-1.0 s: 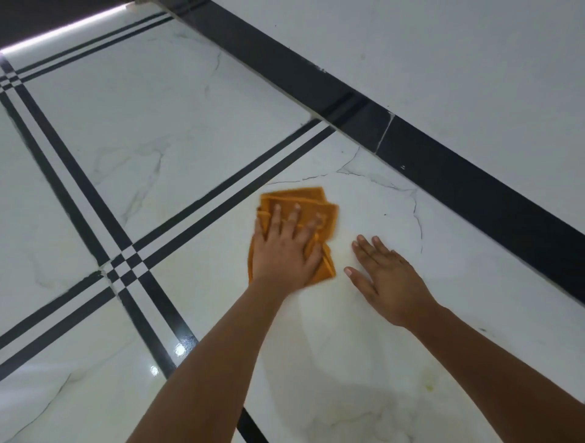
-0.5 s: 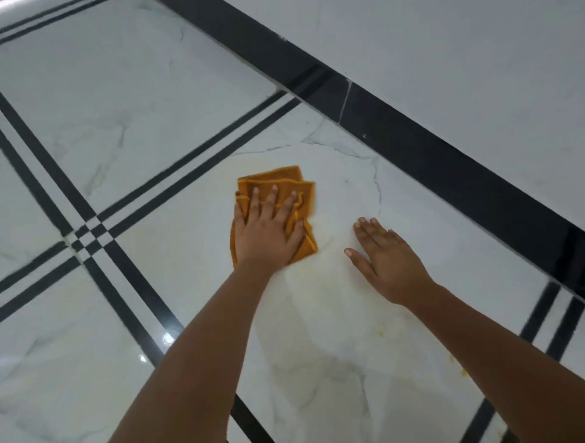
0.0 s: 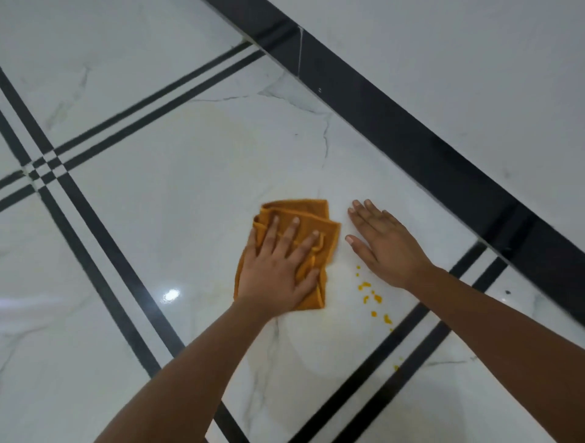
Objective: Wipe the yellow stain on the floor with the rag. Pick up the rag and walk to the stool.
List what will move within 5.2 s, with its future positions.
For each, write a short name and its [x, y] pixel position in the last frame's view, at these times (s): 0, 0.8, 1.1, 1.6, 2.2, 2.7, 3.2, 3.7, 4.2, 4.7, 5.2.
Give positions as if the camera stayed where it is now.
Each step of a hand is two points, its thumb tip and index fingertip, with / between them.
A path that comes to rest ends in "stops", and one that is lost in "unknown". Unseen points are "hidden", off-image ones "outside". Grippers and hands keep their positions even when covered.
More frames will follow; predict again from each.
orange rag: [288, 255] [351, 308] [379, 347] [321, 342] [230, 341] [244, 383] [243, 382] outside hidden hidden hidden
left hand: [315, 270]/[314, 235] [384, 318]/[368, 275] [414, 364]/[398, 316] [351, 347]/[332, 304] [262, 335]/[228, 304] [277, 377]/[251, 333] [218, 366]/[215, 367] outside unknown
right hand: [350, 235]/[351, 208] [423, 300]/[415, 267] [436, 324]/[418, 280] [381, 326]/[372, 291] [283, 337]/[278, 282] [282, 329]/[279, 287] [255, 348]/[263, 343] outside/[221, 434] unknown

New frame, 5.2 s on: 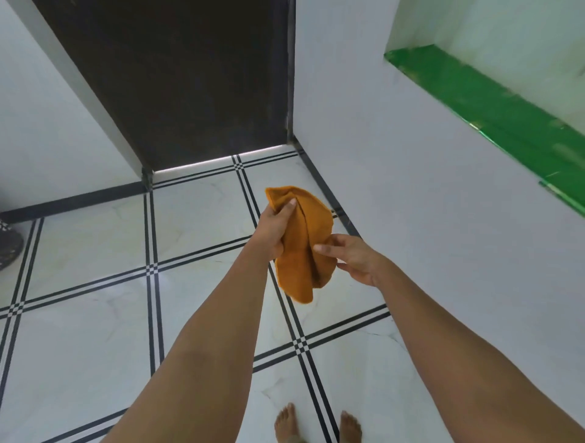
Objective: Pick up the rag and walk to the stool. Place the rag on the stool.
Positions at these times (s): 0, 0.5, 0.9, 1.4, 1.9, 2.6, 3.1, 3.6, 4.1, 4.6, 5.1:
orange rag: [303, 242] [310, 238] [319, 231] [318, 217] [324, 231] [348, 234] [442, 352] outside hidden hidden hidden
left hand: [296, 199]/[289, 200] [299, 214]/[283, 205] [308, 198]/[306, 188] [310, 177]/[300, 178] [316, 232]/[308, 208] [334, 221]/[319, 196] [408, 333]/[415, 293] outside unknown
right hand: [310, 248]/[314, 240] [325, 207]/[321, 213] [327, 210]/[329, 196] [340, 184]/[344, 184] [337, 213]/[345, 197] [345, 224]/[353, 223] [450, 342]/[458, 334] outside unknown

